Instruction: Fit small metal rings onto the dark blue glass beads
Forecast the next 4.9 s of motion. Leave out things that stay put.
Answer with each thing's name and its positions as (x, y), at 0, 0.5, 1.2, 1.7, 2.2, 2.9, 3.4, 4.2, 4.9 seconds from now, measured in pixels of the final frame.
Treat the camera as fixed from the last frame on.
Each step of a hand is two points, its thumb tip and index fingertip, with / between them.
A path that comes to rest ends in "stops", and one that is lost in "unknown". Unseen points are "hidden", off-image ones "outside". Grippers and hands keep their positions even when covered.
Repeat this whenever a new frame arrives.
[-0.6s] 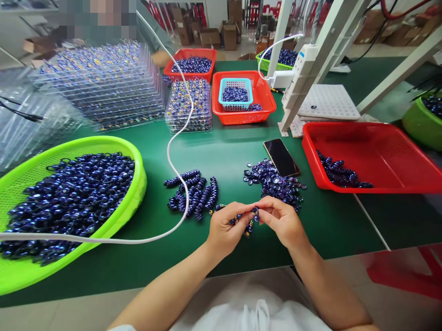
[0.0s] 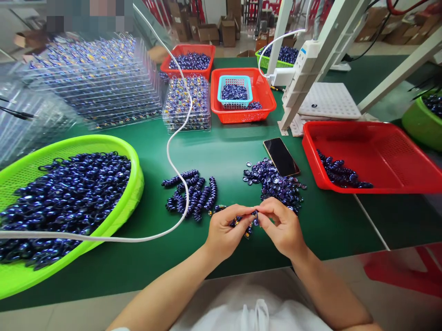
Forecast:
left hand: (253, 217)/(257, 212) (253, 214)/(253, 210) (251, 211)/(244, 209) (254, 222)/(250, 223) (254, 215)/(251, 220) (259, 233)/(262, 214) (259, 237)/(257, 212) (83, 206)/(45, 190) (245, 217)/(250, 206)
right hand: (259, 215)/(256, 213) (260, 217)/(257, 213) (258, 221)/(248, 214) (255, 221)/(247, 213) (253, 222)/(250, 214) (254, 224)/(251, 222) (252, 226)/(246, 220) (287, 212)/(281, 206) (254, 211)/(251, 214)

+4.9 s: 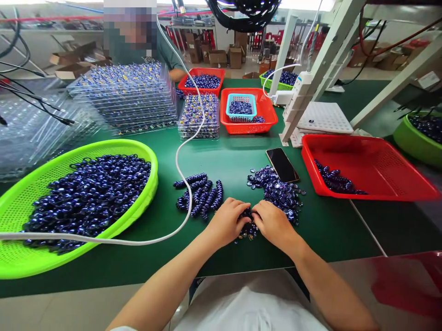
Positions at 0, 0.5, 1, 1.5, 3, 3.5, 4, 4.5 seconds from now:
dark blue bead: hidden (267, 206) (265, 213) hidden hidden (229, 216) (255, 204) (258, 206)
left hand: (248, 217)/(253, 207) (261, 213)/(265, 204) (262, 212)/(262, 209) (260, 214)/(259, 212) (204, 219)/(208, 215) (227, 221)/(228, 215) (260, 209)/(257, 199) (261, 211)/(259, 203)
right hand: (256, 213)/(253, 215) (269, 207)/(269, 205) (269, 215)/(268, 212) (262, 221)/(255, 207) (264, 218)/(262, 220) (264, 224)/(263, 227) (266, 219)/(264, 219) (271, 209)/(270, 213)

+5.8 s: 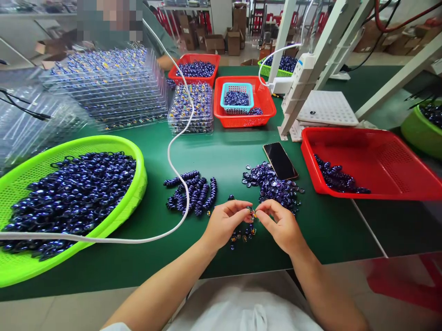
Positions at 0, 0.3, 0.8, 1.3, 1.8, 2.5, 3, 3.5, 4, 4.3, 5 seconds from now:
left hand: (252, 211)/(253, 208) (248, 211)/(249, 210) (253, 213)/(255, 208) (254, 216)/(255, 208) (255, 216)/(258, 212) (250, 211)/(251, 210) (251, 213)/(254, 210) (250, 215)/(255, 210) (250, 216)/(256, 211) (252, 217)/(255, 209) (254, 219)/(257, 217)
right hand: (259, 212)/(258, 214) (256, 219)/(254, 215) (257, 213)/(255, 217) (256, 212)/(258, 216) (255, 215)/(259, 216) (256, 225)/(242, 225) (261, 219)/(255, 215) (259, 218)/(254, 214) (260, 216)/(255, 213) (261, 215)/(257, 215) (259, 215)/(256, 217)

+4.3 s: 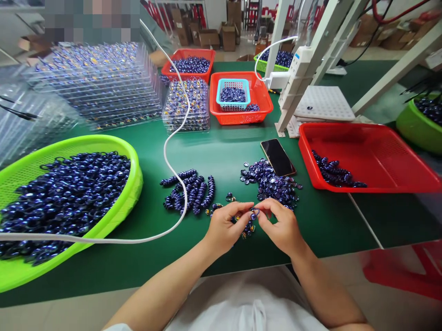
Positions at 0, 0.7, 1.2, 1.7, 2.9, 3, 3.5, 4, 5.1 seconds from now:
dark blue bead: (254, 213) (255, 215) (252, 212) (249, 212) (253, 214) (252, 214) (252, 215) (252, 217) (244, 210)
dark blue round cap: hidden hidden hidden hidden (261, 210) (261, 210) (261, 209) (264, 209) (248, 205)
left hand: (251, 213)/(254, 206) (253, 216)/(255, 213) (250, 212)/(251, 209) (248, 211)/(249, 207) (257, 212)/(254, 209) (256, 212)/(254, 208) (256, 213)/(254, 209) (256, 216)/(255, 211) (246, 207)/(245, 201)
right hand: (260, 211)/(256, 211) (258, 211)/(254, 214) (283, 215)/(277, 213) (267, 206)/(264, 206) (266, 208)/(258, 203) (266, 208)/(259, 203) (265, 210)/(261, 206) (268, 210)/(264, 208) (251, 208)/(248, 203)

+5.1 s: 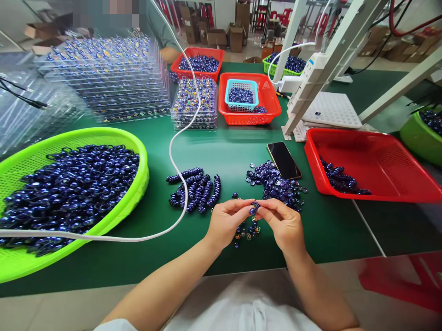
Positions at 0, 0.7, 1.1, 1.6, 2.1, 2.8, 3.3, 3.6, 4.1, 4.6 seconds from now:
dark blue bead: (253, 211) (261, 219) (261, 213) (256, 215) (256, 215) (251, 217) hidden hidden hidden hidden
left hand: (255, 208)/(254, 202) (257, 216)/(262, 212) (257, 213)/(263, 208) (257, 210)/(256, 212) (263, 227)/(263, 205) (262, 231)/(259, 208) (100, 190)/(73, 173) (191, 202)/(190, 190) (256, 211)/(257, 205) (258, 218)/(260, 219)
right hand: (259, 209)/(257, 204) (261, 212)/(255, 206) (262, 210)/(257, 203) (260, 214)/(256, 203) (258, 218)/(253, 216) (254, 221)/(247, 217) (270, 208)/(263, 204) (255, 210)/(249, 204) (263, 208)/(258, 208) (258, 221)/(248, 212)

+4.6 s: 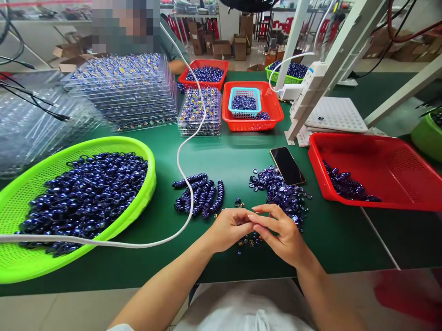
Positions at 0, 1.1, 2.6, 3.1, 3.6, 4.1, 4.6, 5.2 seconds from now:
dark blue bead: hidden hidden (230, 221) (256, 204) (260, 214) (260, 219) (258, 217) (255, 215)
left hand: (261, 225)/(262, 226) (253, 232)/(255, 215) (228, 222)/(224, 222) (256, 209)/(258, 198) (259, 220)/(263, 209) (260, 223)/(265, 216) (260, 223)/(267, 215) (256, 212)/(257, 210)
right hand: (261, 227)/(250, 218) (260, 225)/(257, 226) (262, 226)/(260, 231) (265, 225)/(262, 224) (272, 217)/(271, 220) (265, 219)/(265, 223) (262, 218)/(266, 221) (268, 214)/(266, 214)

